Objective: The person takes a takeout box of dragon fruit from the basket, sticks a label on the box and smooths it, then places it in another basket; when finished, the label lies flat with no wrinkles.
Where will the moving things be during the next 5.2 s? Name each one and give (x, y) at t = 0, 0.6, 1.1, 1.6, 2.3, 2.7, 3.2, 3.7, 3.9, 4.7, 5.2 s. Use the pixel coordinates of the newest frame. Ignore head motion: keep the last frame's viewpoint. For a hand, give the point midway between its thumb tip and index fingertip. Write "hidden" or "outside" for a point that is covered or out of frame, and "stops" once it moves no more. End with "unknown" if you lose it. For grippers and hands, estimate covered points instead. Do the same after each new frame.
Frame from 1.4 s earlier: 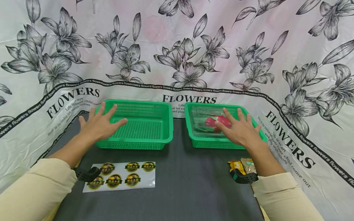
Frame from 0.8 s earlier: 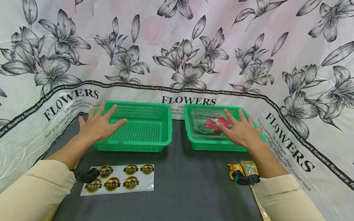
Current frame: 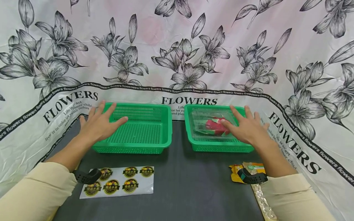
left hand: (124, 109) (134, 106) (145, 102) unknown

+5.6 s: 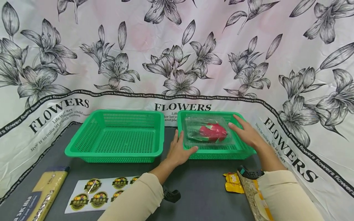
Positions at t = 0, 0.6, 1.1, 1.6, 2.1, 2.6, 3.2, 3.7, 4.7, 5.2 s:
right hand: (233, 118) (231, 122) (227, 124) (225, 128) (225, 128) (227, 128) (227, 128) (227, 128) (231, 123) (234, 122)

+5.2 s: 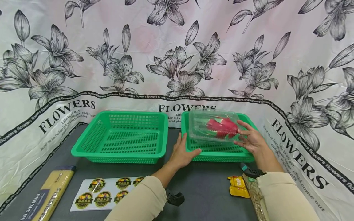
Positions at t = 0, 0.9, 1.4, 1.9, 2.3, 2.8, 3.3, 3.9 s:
clear plastic takeout box with dragon fruit: (213, 126) (217, 124) (217, 128) (214, 133) (211, 138) (208, 149) (200, 160) (193, 174)
right hand: (239, 124) (245, 122) (244, 125) (243, 130) (242, 135) (238, 147) (234, 156) (227, 171)

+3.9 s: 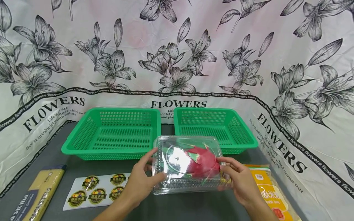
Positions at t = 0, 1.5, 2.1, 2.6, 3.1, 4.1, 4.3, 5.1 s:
clear plastic takeout box with dragon fruit: (189, 165) (183, 179) stops
left hand: (166, 159) (161, 175) stops
right hand: (219, 161) (212, 177) (209, 178) (209, 177) (209, 177) (211, 167) (212, 162) (208, 153)

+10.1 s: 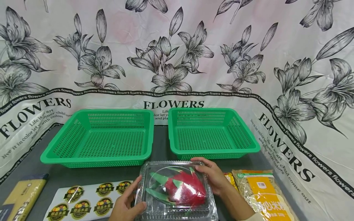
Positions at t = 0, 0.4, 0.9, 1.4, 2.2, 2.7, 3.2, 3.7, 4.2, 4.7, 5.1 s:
left hand: (148, 184) (148, 184) (147, 184) (135, 184) (92, 180) (72, 180) (70, 181) (73, 183) (76, 185) (79, 188) (82, 193)

